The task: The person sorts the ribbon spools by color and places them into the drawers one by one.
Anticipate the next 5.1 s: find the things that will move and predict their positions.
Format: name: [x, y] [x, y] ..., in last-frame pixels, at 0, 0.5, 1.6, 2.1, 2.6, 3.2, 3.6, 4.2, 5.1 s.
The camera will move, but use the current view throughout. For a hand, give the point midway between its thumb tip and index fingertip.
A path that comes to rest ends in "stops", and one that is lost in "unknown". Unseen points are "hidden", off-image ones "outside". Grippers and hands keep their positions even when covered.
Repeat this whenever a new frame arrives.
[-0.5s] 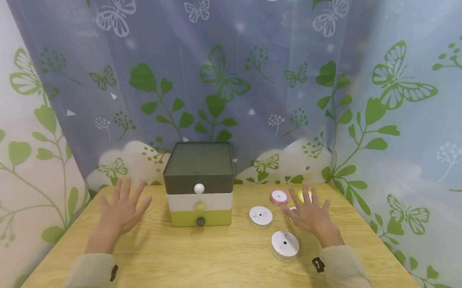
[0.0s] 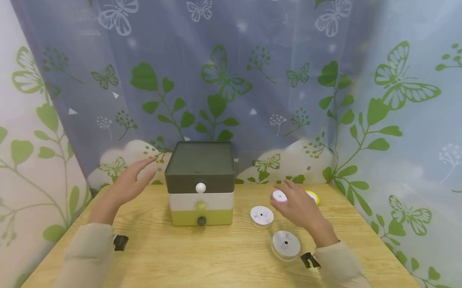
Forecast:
left hand: [161, 163] [175, 156] stops
right hand: [271, 191] [252, 191] [227, 198] [208, 189] [200, 188] [200, 187] [200, 188] [200, 194] [200, 202]

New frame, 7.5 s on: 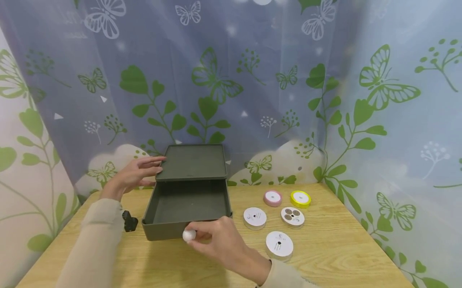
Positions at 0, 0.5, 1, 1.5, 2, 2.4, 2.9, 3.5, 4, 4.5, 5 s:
right hand: [189, 233] [187, 236] [187, 244] [187, 244] [196, 241] [233, 212] [249, 209] [250, 210] [249, 211] [247, 213] [249, 218]

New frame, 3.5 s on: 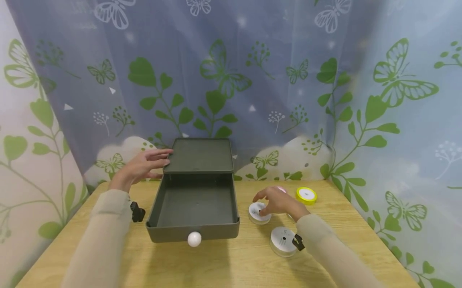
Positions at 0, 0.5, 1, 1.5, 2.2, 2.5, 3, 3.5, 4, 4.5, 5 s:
white ribbon spool with printed label: [260, 212] [260, 212] [260, 213] [260, 214] [265, 203] [265, 198] [262, 192] [255, 185] [241, 183] [224, 183] [209, 186]
right hand: [255, 205] [255, 206] [253, 208] [254, 213] [260, 203] [259, 199] [258, 193] [251, 186] [238, 186] [220, 186] [204, 189]

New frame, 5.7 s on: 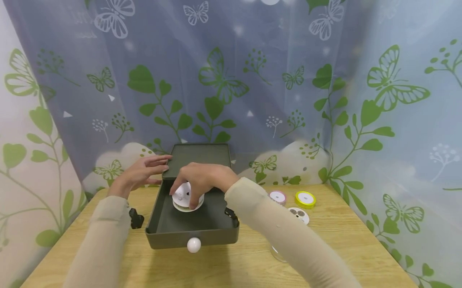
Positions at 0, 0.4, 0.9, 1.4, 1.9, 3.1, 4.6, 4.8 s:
white ribbon spool with printed label: [188, 197] [182, 202] [179, 209] [177, 211] stops
right hand: [183, 199] [177, 204] [175, 211] [173, 212] [174, 211] [230, 185] [290, 213] [290, 215]

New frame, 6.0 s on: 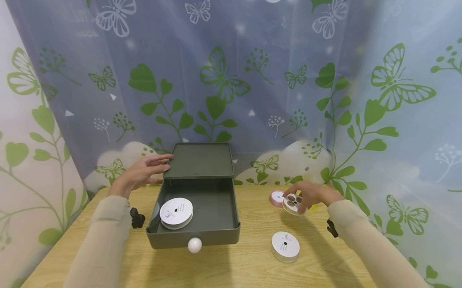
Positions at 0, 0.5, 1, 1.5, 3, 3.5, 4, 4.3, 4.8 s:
white ribbon spool with brown circles: [294, 202] [285, 196] [279, 192] [272, 188] [226, 186] [217, 190] [212, 194] [211, 198] [209, 201]
right hand: [288, 203] [281, 195] [274, 194] [267, 189] [223, 188] [215, 191] [210, 196] [208, 200] [209, 202]

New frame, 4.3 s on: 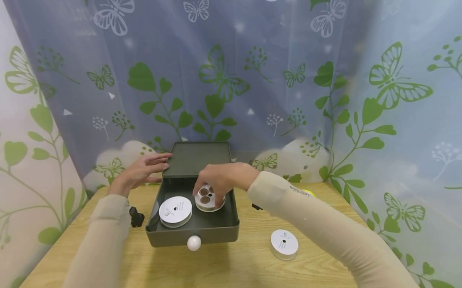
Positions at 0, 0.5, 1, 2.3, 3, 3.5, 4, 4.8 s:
right hand: [207, 198] [208, 200] [203, 191] [241, 188] [265, 213] [274, 231] [280, 242] [278, 240]

